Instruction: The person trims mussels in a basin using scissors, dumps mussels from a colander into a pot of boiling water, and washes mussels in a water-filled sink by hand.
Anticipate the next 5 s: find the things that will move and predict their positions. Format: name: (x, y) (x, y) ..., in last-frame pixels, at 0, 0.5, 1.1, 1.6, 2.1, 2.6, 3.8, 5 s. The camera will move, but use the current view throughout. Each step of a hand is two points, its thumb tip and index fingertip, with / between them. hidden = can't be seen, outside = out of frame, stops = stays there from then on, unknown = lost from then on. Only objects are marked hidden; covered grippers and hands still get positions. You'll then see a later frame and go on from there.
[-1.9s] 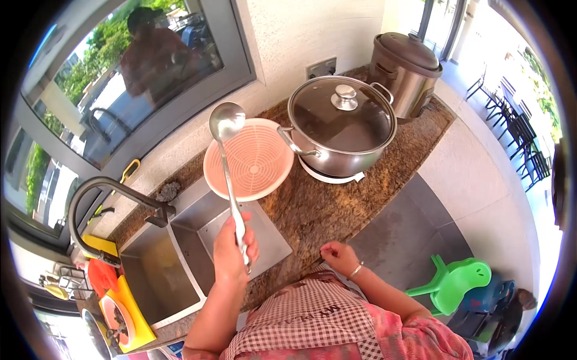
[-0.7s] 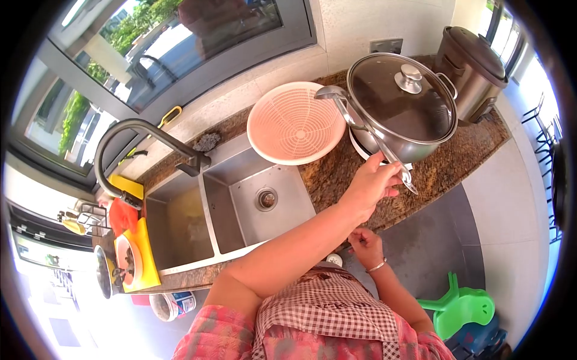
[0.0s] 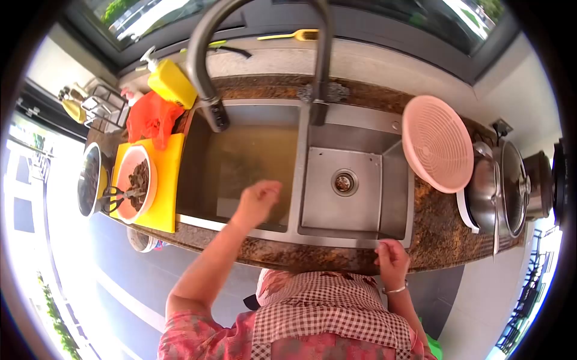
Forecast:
left hand: (274, 192)/(279, 186) (249, 183)/(238, 163) (261, 165)/(247, 155) (250, 170)/(246, 166) (264, 210)/(257, 203) (280, 168)/(270, 154) (274, 168)/(266, 167) (274, 183)/(281, 165)
right hand: (385, 247)/(384, 245) (302, 212)/(304, 207) (353, 227)/(355, 224) (353, 229)/(352, 230) stops

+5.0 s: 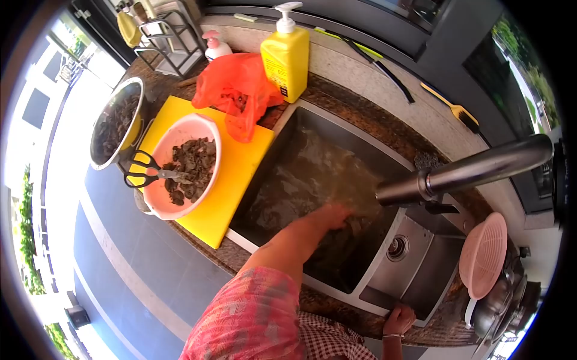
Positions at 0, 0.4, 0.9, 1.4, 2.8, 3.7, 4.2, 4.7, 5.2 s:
left hand: (344, 228)/(356, 211) (310, 235)/(310, 215) (364, 208)/(362, 192) (327, 245)/(337, 235) (338, 260)/(335, 246) (353, 253)/(358, 243) (328, 192)/(322, 174) (320, 256)/(323, 242) (349, 220)/(345, 196)

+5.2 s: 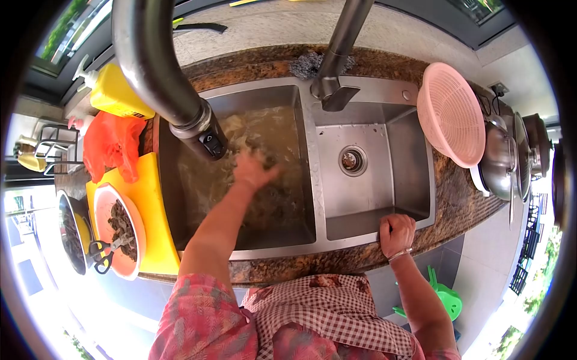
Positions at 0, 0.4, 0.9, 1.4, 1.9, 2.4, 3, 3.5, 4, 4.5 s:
left hand: (277, 170)/(260, 150) (279, 195)/(274, 186) (266, 201)/(260, 183) (274, 177)/(258, 159) (258, 208)/(248, 194) (232, 258)/(214, 233) (225, 263)/(206, 235) (233, 212)/(221, 191) (229, 153)/(221, 140) (260, 175)/(253, 166)
right hand: (386, 221)/(386, 222) (386, 221)/(386, 222) (385, 222)/(385, 223) (386, 222)/(386, 222) (387, 221)/(388, 221) (378, 253)/(398, 218) (232, 266)/(226, 234) (254, 200)/(262, 178) (251, 160)/(256, 139) (260, 166)/(252, 171)

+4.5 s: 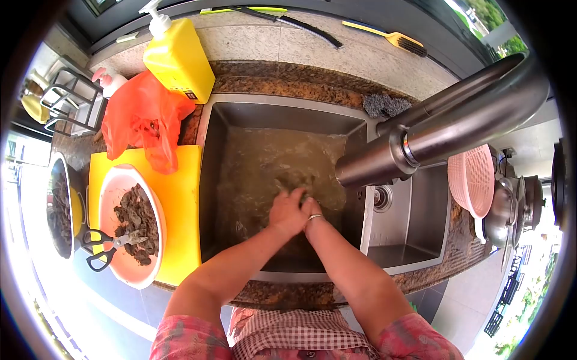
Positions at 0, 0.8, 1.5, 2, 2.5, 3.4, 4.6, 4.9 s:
left hand: (313, 198)/(302, 187) (284, 198)/(283, 203) (264, 209)/(251, 209) (309, 186)/(297, 181) (284, 196)/(270, 188) (265, 194)/(251, 182) (278, 202)/(262, 189) (303, 198)/(289, 191)
right hand: (301, 187)/(290, 190) (287, 188)/(279, 192) (298, 208)/(310, 208) (307, 187)/(305, 194) (301, 191)/(293, 201) (295, 213)/(309, 210) (294, 200)/(298, 206) (303, 192)/(297, 198)

